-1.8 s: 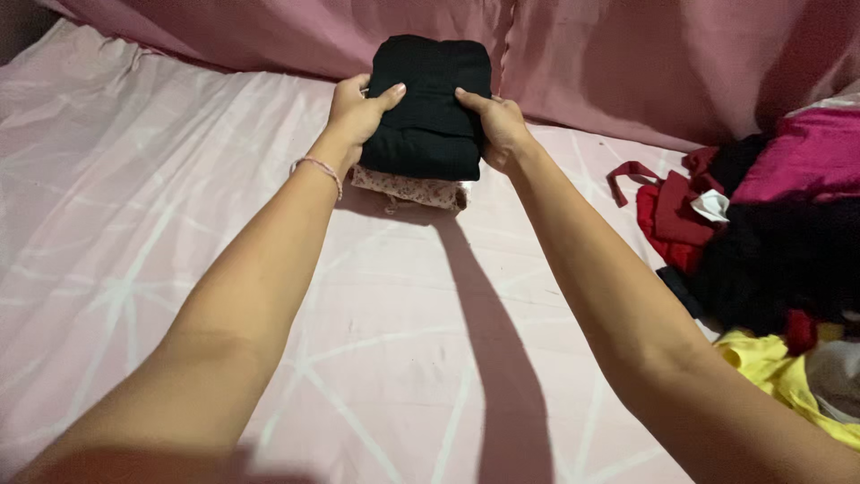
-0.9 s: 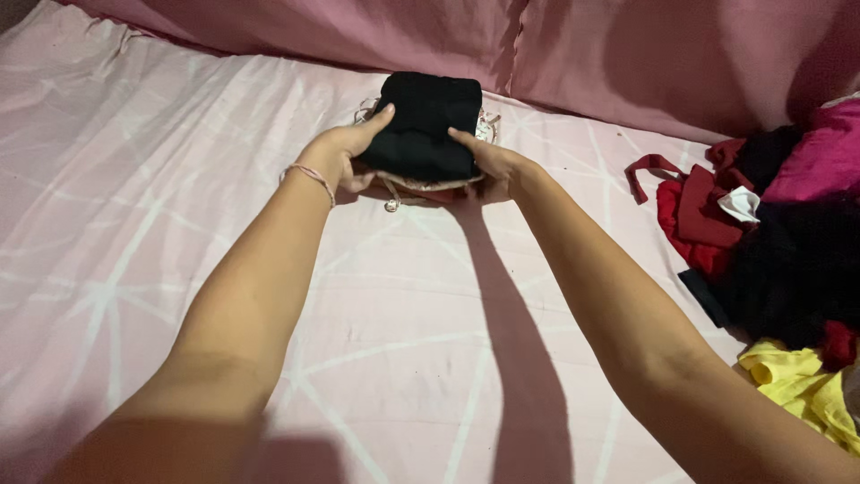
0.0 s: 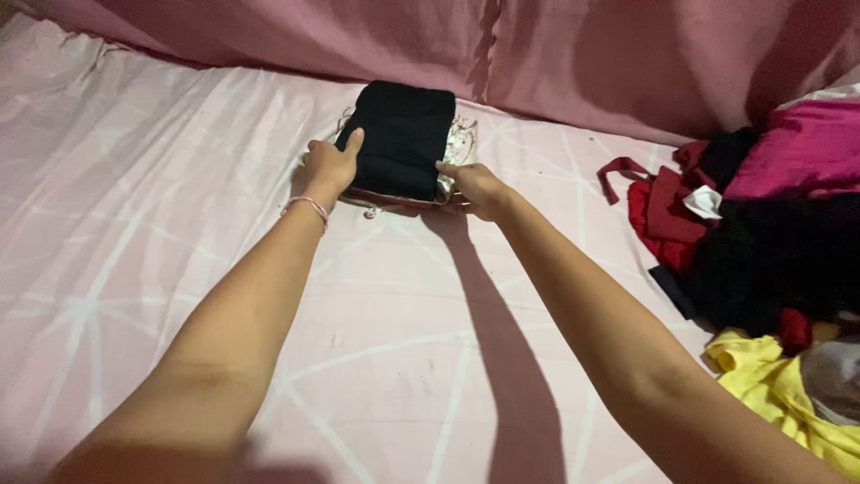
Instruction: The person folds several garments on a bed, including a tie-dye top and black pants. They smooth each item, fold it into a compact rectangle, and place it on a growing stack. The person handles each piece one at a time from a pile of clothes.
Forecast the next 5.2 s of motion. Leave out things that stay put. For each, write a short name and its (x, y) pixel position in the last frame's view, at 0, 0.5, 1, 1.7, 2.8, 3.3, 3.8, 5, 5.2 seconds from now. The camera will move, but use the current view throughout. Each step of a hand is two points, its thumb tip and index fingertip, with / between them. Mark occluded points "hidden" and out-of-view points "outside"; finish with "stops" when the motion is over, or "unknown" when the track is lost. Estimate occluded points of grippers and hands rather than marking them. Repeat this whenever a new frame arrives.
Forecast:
blue and white tie-dye garment: hidden hidden outside outside outside outside outside (548, 362) (539, 353)
left hand: (362, 135)/(314, 152) (420, 173)/(401, 147) (658, 191)/(640, 191) outside outside outside (450, 205)/(441, 188) (449, 125)/(463, 135) (426, 132)/(417, 139)
right hand: (437, 164)/(438, 179) (485, 188)/(482, 192) (701, 229)/(683, 225) outside outside outside (798, 319)/(812, 304) (586, 458)/(630, 363) (673, 381)/(730, 327)

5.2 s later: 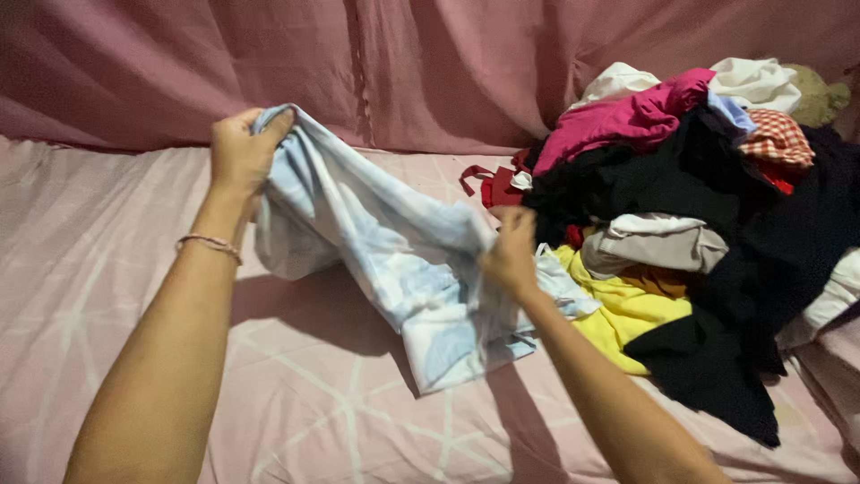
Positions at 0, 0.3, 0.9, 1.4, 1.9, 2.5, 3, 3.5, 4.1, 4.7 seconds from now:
blue and white tie-dye garment: (410, 255) (406, 258) (394, 259) (380, 244) (318, 224) (347, 289) (342, 297) (333, 286) (327, 267) (309, 254)
left hand: (296, 117)/(297, 125) (254, 189)/(259, 163) (249, 191)/(267, 197) (183, 176)/(199, 179) (92, 169)/(100, 163) (239, 176)/(222, 141) (340, 253)/(341, 257) (456, 368)/(434, 382) (342, 298)/(339, 287) (207, 259)/(177, 240)
right hand: (485, 251)/(495, 208) (558, 170)/(567, 174) (484, 217)/(500, 191) (547, 217)/(546, 204) (529, 193)/(509, 193) (537, 215)/(549, 208) (438, 284)/(453, 242) (455, 307)/(455, 286) (506, 276)/(504, 259) (526, 250)/(526, 239)

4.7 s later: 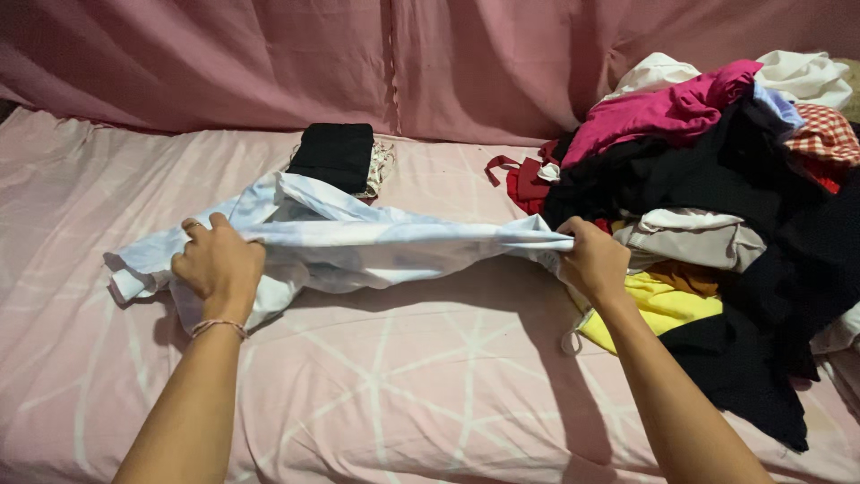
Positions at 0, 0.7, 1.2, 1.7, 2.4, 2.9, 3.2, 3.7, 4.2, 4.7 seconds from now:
blue and white tie-dye garment: (343, 242) (355, 234) (354, 207) (338, 147) (346, 247) (342, 237) (339, 237) (337, 238) (352, 253) (355, 251)
left hand: (246, 243)/(218, 224) (290, 214)/(326, 235) (262, 180)/(271, 175) (184, 168)/(179, 137) (127, 286)/(133, 282) (74, 273)/(63, 254) (76, 246)/(67, 231) (116, 275)/(96, 262) (67, 232)/(37, 224) (170, 198)/(140, 172)
right hand: (556, 246)/(557, 234) (548, 227)/(533, 245) (519, 195)/(498, 201) (555, 168)/(552, 152) (592, 311)/(588, 273) (604, 262)/(604, 252) (615, 254)/(608, 263) (618, 263)/(610, 271) (646, 279)/(646, 290) (619, 271)/(633, 284)

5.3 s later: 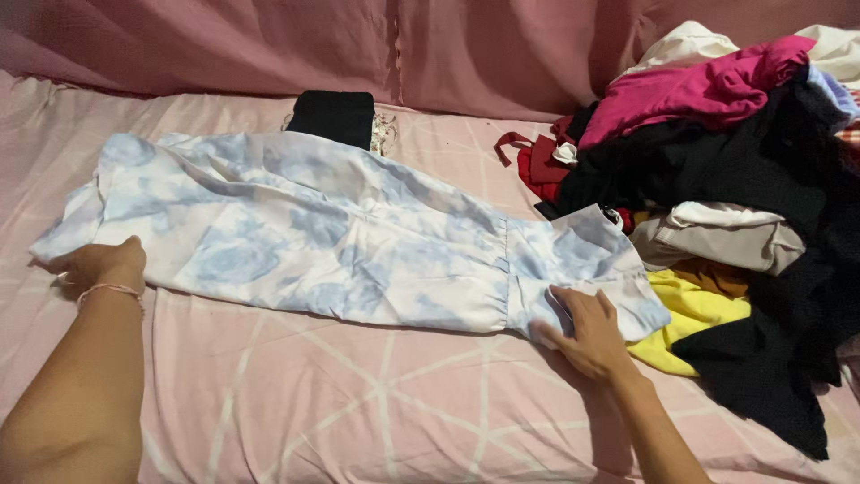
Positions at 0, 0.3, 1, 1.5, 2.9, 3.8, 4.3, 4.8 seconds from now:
blue and white tie-dye garment: (349, 239) (353, 240) (330, 260) (335, 259) (341, 289) (330, 297) stops
left hand: (138, 243)/(44, 271) (133, 263)/(59, 248) (70, 313)/outside (218, 264)/(186, 241) (357, 214)/(356, 207) (124, 232)/(97, 221) (74, 326)/(61, 332) (152, 293)/(125, 282)
right hand: (544, 323)/(558, 287) (593, 346)/(574, 294) (601, 367)/(567, 316) (548, 330)/(552, 292) (473, 234)/(481, 224) (579, 261)/(579, 248) (583, 353)/(587, 327) (542, 334)/(550, 301)

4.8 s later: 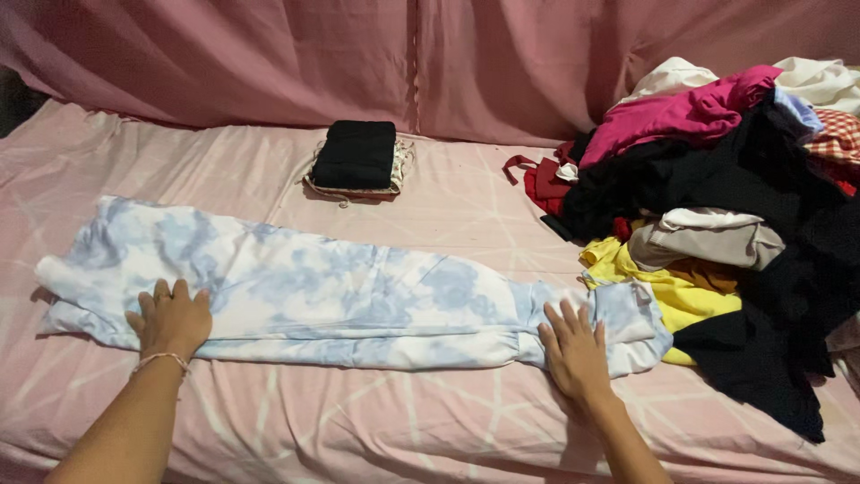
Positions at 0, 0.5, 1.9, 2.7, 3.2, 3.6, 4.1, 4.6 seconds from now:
blue and white tie-dye garment: (356, 298) (356, 298) (319, 309) (416, 294) (434, 300) (438, 301) (444, 300) (390, 289)
left hand: (204, 293)/(180, 284) (154, 303)/(112, 293) (576, 328)/(579, 318) (445, 287)/(437, 262) (271, 280)/(210, 275) (228, 283)/(162, 293) (223, 281)/(220, 293) (167, 153)/(169, 146)
right hand: (542, 329)/(548, 302) (543, 333)/(552, 306) (605, 326)/(594, 360) (692, 259)/(683, 252) (710, 264)/(702, 260) (693, 272)/(696, 267) (688, 276)/(698, 275) (610, 277)/(609, 272)

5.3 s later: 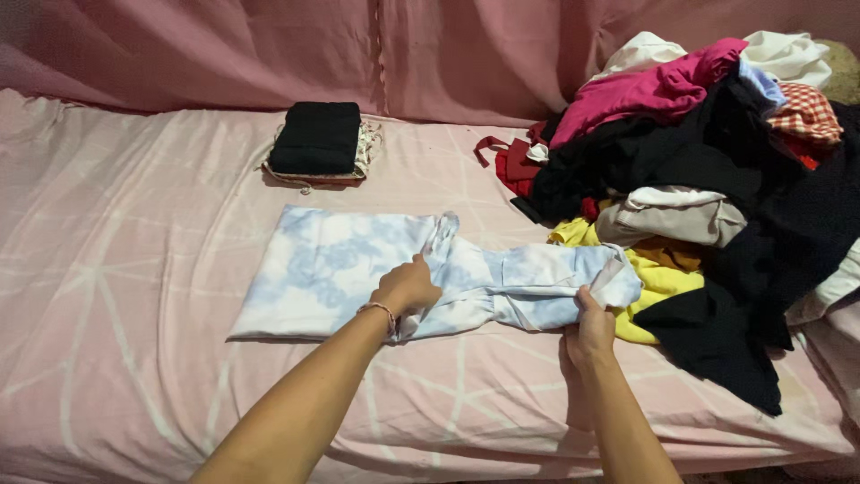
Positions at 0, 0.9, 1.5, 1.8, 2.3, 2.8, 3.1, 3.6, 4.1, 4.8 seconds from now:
blue and white tie-dye garment: (423, 276) (423, 279) (386, 274) (352, 272) (342, 277) (340, 280) (338, 285) (337, 279) (333, 278) (416, 242)
left hand: (429, 292)/(413, 264) (448, 290)/(432, 260) (457, 250)/(435, 227) (433, 233)/(415, 217) (321, 255)/(311, 243) (288, 266)/(231, 251) (332, 287)/(319, 314) (362, 274)/(392, 294) (348, 281)/(344, 267) (368, 249)/(380, 235)
right hand: (584, 289)/(584, 283) (571, 289)/(575, 282) (502, 236)/(510, 226) (434, 255)/(423, 215) (421, 252)/(436, 231) (413, 272)/(439, 272) (417, 287)/(424, 296) (416, 274)/(410, 285) (452, 257)/(411, 288) (469, 265)/(471, 239)

